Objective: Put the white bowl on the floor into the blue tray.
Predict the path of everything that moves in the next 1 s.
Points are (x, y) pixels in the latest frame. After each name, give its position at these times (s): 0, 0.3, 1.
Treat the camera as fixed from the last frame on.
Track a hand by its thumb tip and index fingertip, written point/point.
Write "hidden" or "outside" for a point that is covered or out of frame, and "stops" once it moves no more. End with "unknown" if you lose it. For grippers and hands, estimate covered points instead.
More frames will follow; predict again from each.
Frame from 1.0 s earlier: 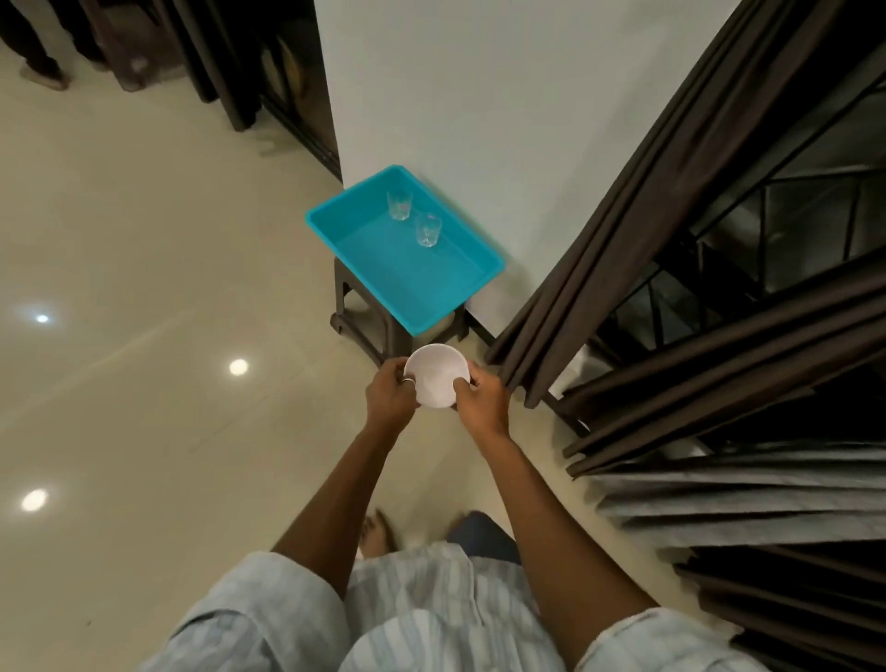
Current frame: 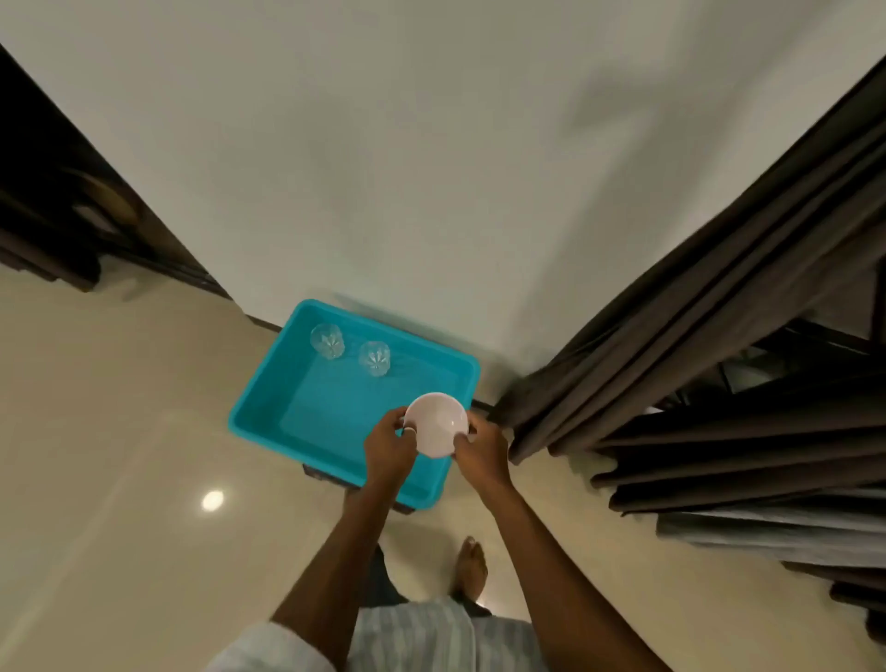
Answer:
white bowl: (436, 424) (399, 401) (421, 380)
left hand: (414, 428)/(411, 418) (380, 402)/(379, 400) (398, 383)/(409, 373)
right hand: (452, 433)/(455, 416) (414, 411)/(427, 399) (431, 386)/(439, 384)

